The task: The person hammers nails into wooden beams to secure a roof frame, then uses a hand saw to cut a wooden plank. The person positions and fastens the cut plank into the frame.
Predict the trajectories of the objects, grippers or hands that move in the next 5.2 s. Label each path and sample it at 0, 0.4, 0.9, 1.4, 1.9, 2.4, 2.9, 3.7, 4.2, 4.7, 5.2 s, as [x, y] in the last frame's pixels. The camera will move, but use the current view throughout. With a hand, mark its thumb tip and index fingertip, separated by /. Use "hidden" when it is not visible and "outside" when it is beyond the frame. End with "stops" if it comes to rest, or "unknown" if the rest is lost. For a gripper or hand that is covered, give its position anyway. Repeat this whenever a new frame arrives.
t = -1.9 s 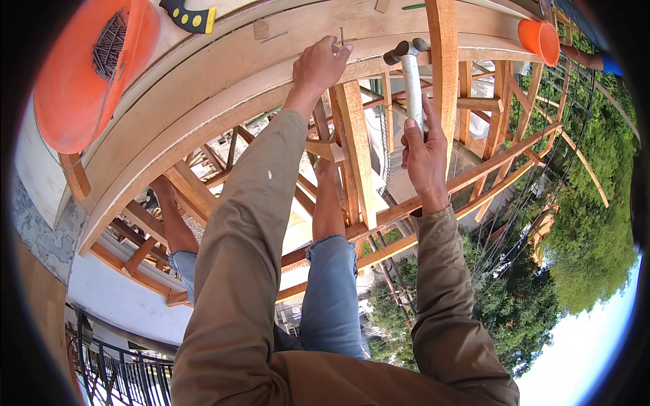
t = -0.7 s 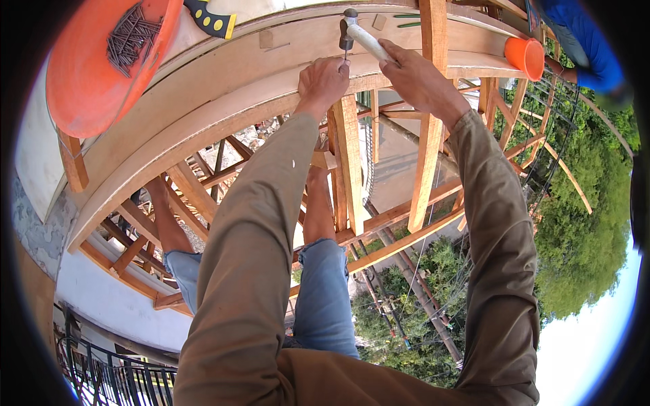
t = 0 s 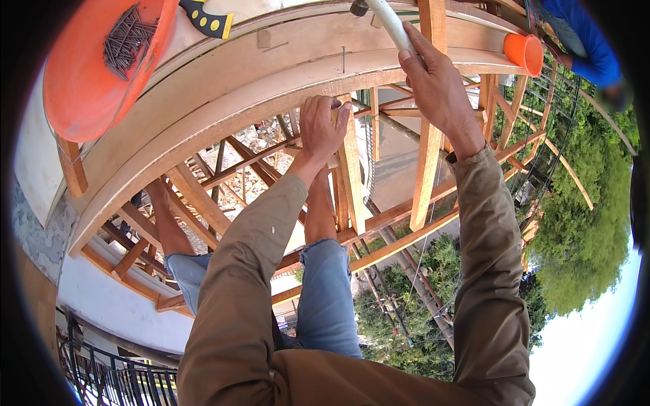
hammer with white handle: [388, 20] [368, 31] [361, 40] [364, 28] [361, 31] [364, 21] [368, 10] [366, 23] [366, 32] [355, 13] [365, 58]
left hand: [348, 108]/[330, 94] [360, 123]/[323, 104] [362, 123]/[320, 103] [365, 123]/[322, 102] [366, 124]/[324, 102] [361, 124]/[321, 104] [364, 125]/[326, 103] [359, 119]/[321, 99] [366, 126]/[329, 104] stops
right hand: [404, 51]/[407, 30] [388, 57]/[390, 38] [382, 66]/[384, 47] [382, 56]/[386, 40] [383, 49]/[382, 28] outside [396, 25]/[395, 11] unknown

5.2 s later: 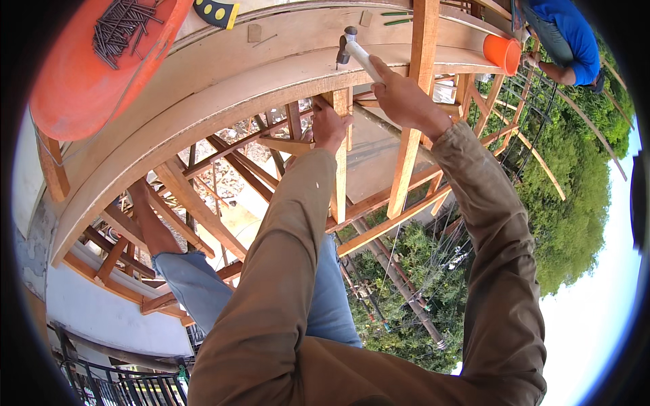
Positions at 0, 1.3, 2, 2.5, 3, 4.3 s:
hammer with white handle: [361, 57] [360, 64] [401, 11] [350, 39] [355, 47] [341, 141]
left hand: [350, 119]/[312, 97] [350, 120]/[313, 96] [346, 114]/[309, 93] [347, 116]/[306, 95] [353, 113]/[310, 93] [170, 159]/[142, 132]
right hand: [376, 80]/[374, 55] [371, 95]/[374, 68] [394, 49]/[413, 23] [367, 70]/[368, 40] [373, 80]/[372, 49] [333, 175]/[331, 173]

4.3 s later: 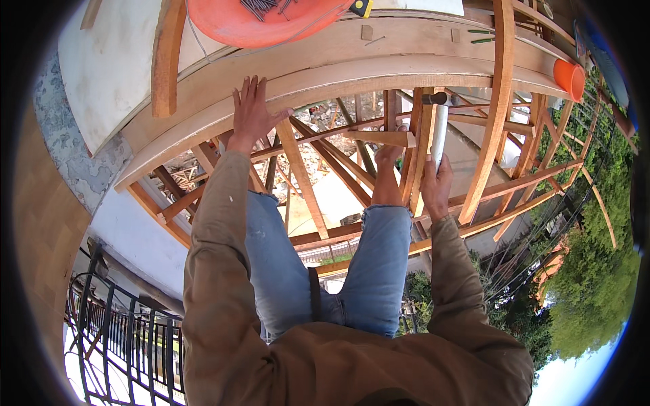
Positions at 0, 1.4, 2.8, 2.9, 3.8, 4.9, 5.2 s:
hammer with white handle: [439, 130] [417, 195] [352, 251] [372, 254] [388, 260] [341, 287] [377, 292]
left hand: [285, 111]/[265, 81] [239, 223]/[227, 197] [338, 352]/[333, 341] [352, 343]/[341, 337] [351, 307]/[364, 296] [348, 307]/[354, 296] [349, 303]/[346, 287]
right hand: [429, 156]/[426, 156] [407, 207]/[412, 204] [340, 260]/[340, 260] [361, 264]/[363, 264] [400, 301]/[404, 287] [375, 315]/[362, 302] [383, 323]/[385, 311]

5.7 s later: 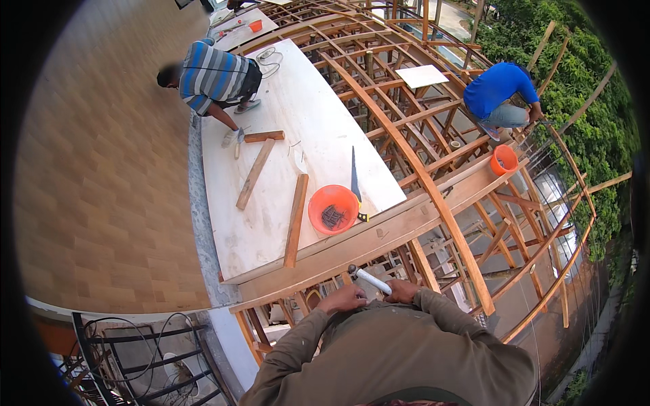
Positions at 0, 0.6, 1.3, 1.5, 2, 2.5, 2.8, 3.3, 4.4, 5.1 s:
hammer with white handle: [371, 280] [375, 275] [369, 281] [372, 285] [368, 287] [367, 291] [361, 286] [368, 280] [358, 310] [380, 285]
left hand: [370, 302]/[364, 301] [372, 303]/[375, 302] [364, 305]/[370, 301] [365, 307]/[369, 304] [359, 305]/[367, 299] [358, 302]/[362, 293] [361, 305]/[367, 297] [361, 300]/[367, 297] [381, 307]/[382, 306] [385, 302]/[385, 298]
right hand: [385, 300]/[388, 294] [388, 303]/[388, 293] [383, 306]/[382, 295] [384, 310]/[385, 299] [384, 309]/[381, 298] [388, 305]/[387, 302] [382, 303]/[383, 298] [386, 305]/[386, 297] [381, 311]/[382, 307] [397, 308]/[395, 294]

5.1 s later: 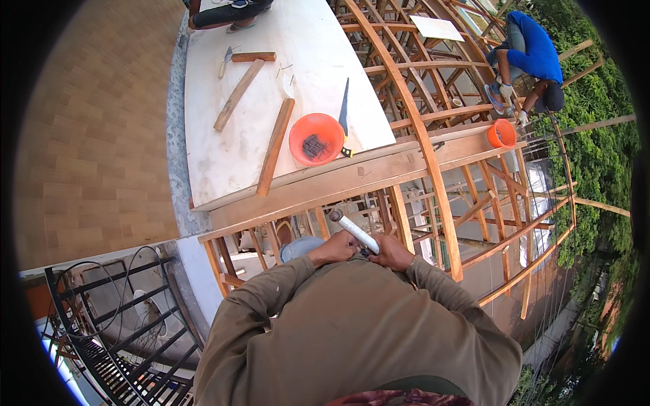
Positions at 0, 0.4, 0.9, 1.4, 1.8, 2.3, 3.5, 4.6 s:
hammer with white handle: [354, 230] [352, 234] [359, 223] [363, 210] [366, 203] [372, 193] [397, 221] [391, 315]
left hand: [356, 249]/[358, 245] [369, 243]/[366, 244] [365, 243]/[369, 238] [361, 239]/[360, 236] [324, 252]/[321, 249] [295, 200]/[293, 200] [296, 276]/[299, 282] [267, 234]/[262, 239]
right hand: [369, 258]/[369, 243] [366, 251]/[367, 241] [373, 241]/[374, 229] [370, 235]/[375, 224] [378, 234]/[382, 226] [384, 222]/[386, 217] [400, 246]/[404, 241] [379, 325]/[381, 328]

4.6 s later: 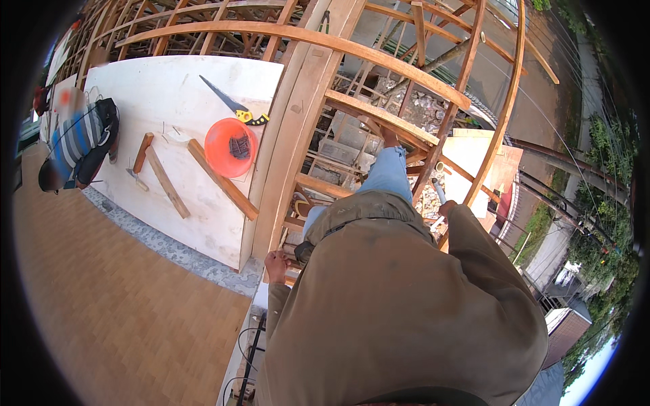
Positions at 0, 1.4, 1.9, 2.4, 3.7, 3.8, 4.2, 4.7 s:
hammer with white handle: [440, 192] [431, 155] [427, 181] [420, 195] [408, 188] [408, 190] [414, 182] [430, 186]
long wooden batten: [289, 31] [289, 31] [311, 53] [313, 73] [300, 16] stops
left hand: [279, 249]/[281, 256] [315, 123]/[310, 119] [364, 68]/[371, 53] [359, 80]/[367, 69] [302, 216]/[291, 213] [306, 218]/[294, 213] [288, 217]/[278, 215] [277, 202]/[273, 197]
right hand: [438, 209]/[443, 208] [420, 161]/[421, 166] [416, 187]/[418, 193] [410, 198]/[412, 207] [403, 197]/[405, 199] [402, 200]/[403, 203] [410, 196]/[411, 202] [416, 195]/[419, 197]

